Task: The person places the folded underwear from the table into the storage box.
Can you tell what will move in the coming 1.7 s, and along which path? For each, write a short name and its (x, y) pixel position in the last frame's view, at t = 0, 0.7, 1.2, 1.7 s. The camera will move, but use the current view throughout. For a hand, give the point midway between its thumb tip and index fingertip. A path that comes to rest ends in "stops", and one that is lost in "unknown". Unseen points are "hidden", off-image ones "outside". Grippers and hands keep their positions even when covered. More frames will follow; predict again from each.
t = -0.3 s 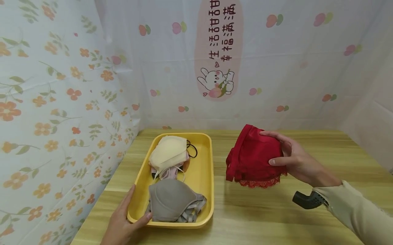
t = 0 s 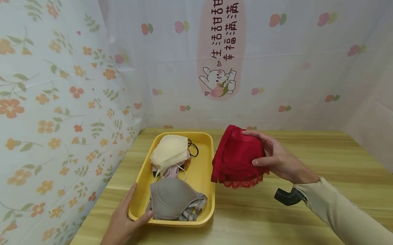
folded red lace bra: (239, 157) (198, 171) (179, 187) (183, 191)
right hand: (249, 147) (205, 159) (180, 176) (182, 178)

